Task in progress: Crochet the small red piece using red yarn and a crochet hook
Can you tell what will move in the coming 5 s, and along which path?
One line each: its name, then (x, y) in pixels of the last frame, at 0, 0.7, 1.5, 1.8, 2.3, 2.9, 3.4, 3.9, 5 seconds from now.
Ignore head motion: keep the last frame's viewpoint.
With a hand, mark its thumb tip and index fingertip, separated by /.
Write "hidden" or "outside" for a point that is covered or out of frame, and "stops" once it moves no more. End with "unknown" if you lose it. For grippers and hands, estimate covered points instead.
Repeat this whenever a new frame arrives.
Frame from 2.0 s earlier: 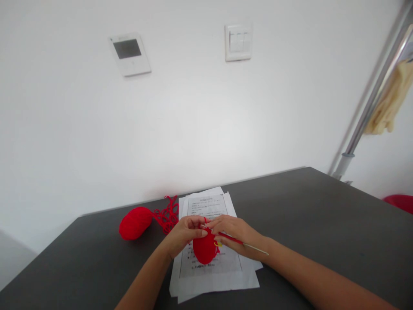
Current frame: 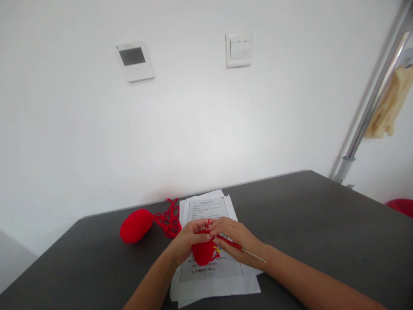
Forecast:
small red crochet piece: (204, 251) (191, 241) (197, 241) (200, 244) (208, 238) (204, 242) (205, 242) (208, 243) (213, 237)
red-handled crochet hook: (233, 245) (236, 237) (236, 226) (237, 235) (238, 233) (240, 226) (240, 230) (238, 236) (232, 245)
left hand: (213, 238)/(219, 220) (201, 232)/(207, 219) (205, 233)/(203, 229) (210, 235)/(208, 226) (212, 229)/(212, 220) (206, 228)/(208, 219) (207, 227)/(207, 219) (206, 230)/(208, 230) (213, 224)/(211, 211)
right hand: (217, 241)/(210, 239) (218, 236)/(211, 234) (218, 225)/(214, 228) (218, 232)/(213, 231) (219, 231)/(216, 230) (220, 227)/(218, 228) (222, 229)/(218, 232) (221, 234)/(220, 238) (218, 233)/(214, 234)

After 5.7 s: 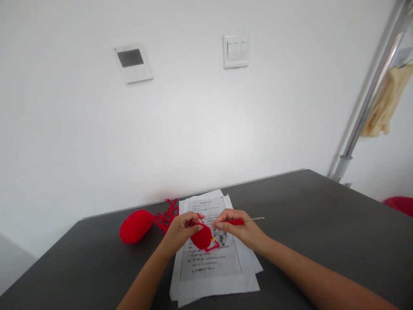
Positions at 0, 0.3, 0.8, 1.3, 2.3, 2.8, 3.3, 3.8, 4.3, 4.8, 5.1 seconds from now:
small red crochet piece: (201, 237) (203, 249) (206, 240) (213, 238) (195, 244) (192, 241) (186, 241) (186, 242) (189, 244) (199, 247) (202, 249)
red-handled crochet hook: (235, 222) (236, 236) (237, 233) (232, 240) (234, 235) (235, 238) (234, 238) (235, 236) (234, 229) (235, 236) (233, 240)
left hand: (203, 227)/(204, 220) (207, 236)/(210, 226) (210, 230)/(212, 220) (213, 229)/(212, 210) (203, 235)/(211, 216) (202, 230)/(206, 214) (196, 235)/(203, 222) (196, 237)/(204, 226) (200, 238)/(202, 231) (207, 237)/(204, 229) (210, 240)/(210, 228)
right hand: (216, 224)/(217, 228) (217, 238)/(212, 238) (219, 232)/(213, 233) (218, 227)/(217, 231) (218, 233)/(210, 233) (218, 236)/(210, 234) (217, 239)/(209, 238) (217, 238)/(210, 238) (216, 234)/(212, 235) (217, 236)/(211, 235) (216, 239)/(210, 237)

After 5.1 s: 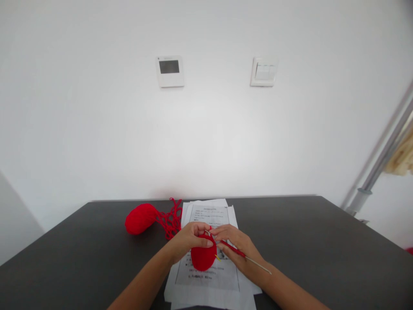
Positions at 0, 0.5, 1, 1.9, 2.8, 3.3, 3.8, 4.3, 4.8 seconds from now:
small red crochet piece: (203, 254) (206, 248) (204, 250) (207, 247) (215, 244) (214, 247) (211, 247) (208, 242) (207, 247)
red-handled crochet hook: (237, 251) (240, 238) (244, 237) (242, 251) (235, 255) (232, 257) (231, 252) (233, 250) (235, 241)
left hand: (213, 246)/(214, 235) (212, 236)/(213, 228) (209, 236)/(211, 228) (209, 234)/(211, 228) (217, 230)/(215, 221) (217, 232)/(214, 220) (208, 234)/(213, 222) (206, 230)/(211, 220) (209, 231)/(212, 221)
right hand: (220, 246)/(214, 243) (222, 234)/(219, 234) (225, 233)/(222, 236) (225, 241)/(221, 247) (221, 243)/(214, 239) (219, 241)/(215, 242) (219, 244)/(215, 243) (220, 244)/(215, 241) (220, 236)/(216, 237)

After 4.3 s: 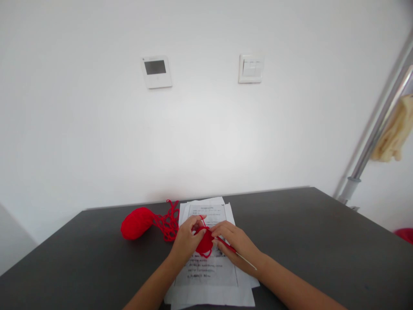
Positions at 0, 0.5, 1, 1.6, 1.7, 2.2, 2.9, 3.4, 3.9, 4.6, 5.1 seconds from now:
small red crochet piece: (205, 241) (204, 246) (202, 245) (197, 250) (196, 251) (201, 244) (201, 251) (208, 242) (212, 242) (208, 257) (197, 250)
red-handled crochet hook: (229, 247) (231, 238) (234, 237) (234, 226) (233, 228) (236, 225) (236, 246) (234, 243) (231, 247) (231, 248) (235, 247)
left hand: (203, 230)/(208, 219) (206, 231)/(208, 220) (207, 233)/(208, 223) (206, 239)/(211, 227) (206, 239)/(211, 227) (207, 232)/(209, 224) (209, 241)/(212, 227) (210, 231)/(211, 221) (217, 237)/(221, 232) (215, 244)/(218, 229) (206, 242)/(211, 224)
right hand: (217, 242)/(211, 240) (216, 234)/(213, 236) (217, 233)/(215, 236) (225, 225)/(224, 230) (224, 226)/(223, 231) (224, 222)/(223, 227) (216, 244)/(212, 243) (218, 236)/(214, 234) (216, 236)/(216, 236) (215, 244)/(215, 246) (217, 245)/(212, 244)

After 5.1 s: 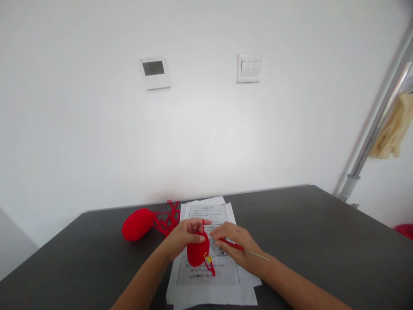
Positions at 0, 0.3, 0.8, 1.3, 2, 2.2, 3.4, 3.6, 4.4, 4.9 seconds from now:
small red crochet piece: (198, 250) (199, 251) (189, 245) (187, 247) (201, 253) (206, 255) (206, 246) (206, 247) (205, 247) (209, 250)
red-handled crochet hook: (236, 246) (235, 250) (237, 243) (236, 237) (233, 251) (234, 245) (239, 229) (242, 228) (241, 238) (236, 246)
left hand: (207, 242)/(211, 223) (209, 240)/(213, 223) (200, 239)/(206, 226) (198, 243)/(205, 232) (209, 243)/(214, 225) (213, 246)/(217, 226) (211, 233)/(212, 221) (210, 233)/(211, 222) (210, 233)/(211, 223) (211, 232)/(214, 225)
right hand: (218, 245)/(213, 243) (217, 247)/(211, 245) (217, 241)/(213, 240) (217, 241)/(214, 240) (216, 249)/(210, 244) (216, 243)/(212, 242) (222, 227)/(220, 230) (223, 227)/(224, 232) (224, 235)/(220, 240) (220, 240)/(218, 243)

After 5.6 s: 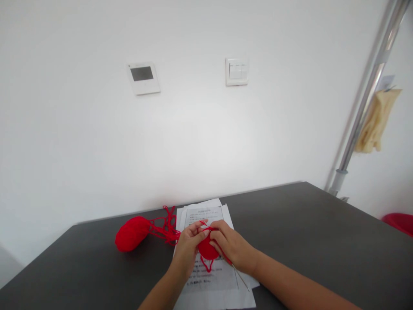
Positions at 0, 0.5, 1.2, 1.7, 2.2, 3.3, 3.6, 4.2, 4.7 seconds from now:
small red crochet piece: (208, 245) (206, 247) (201, 254) (202, 254) (205, 253) (201, 258) (196, 256) (186, 253) (183, 253)
red-handled crochet hook: (226, 257) (227, 249) (231, 231) (233, 243) (233, 238) (232, 251) (232, 255) (234, 244) (236, 245)
left hand: (210, 231)/(208, 220) (205, 234)/(206, 220) (205, 241)/(206, 232) (206, 240)/(207, 237) (210, 242)/(211, 223) (209, 250)/(217, 231) (208, 248)/(216, 230) (195, 246)/(205, 227) (192, 246)/(203, 231)
right hand: (213, 243)/(207, 241) (215, 242)/(210, 242) (214, 235)/(215, 237) (215, 244)/(210, 243) (214, 237)/(213, 239) (214, 245)/(211, 249) (213, 252)/(206, 250) (213, 243)/(208, 243) (215, 247)/(209, 247)

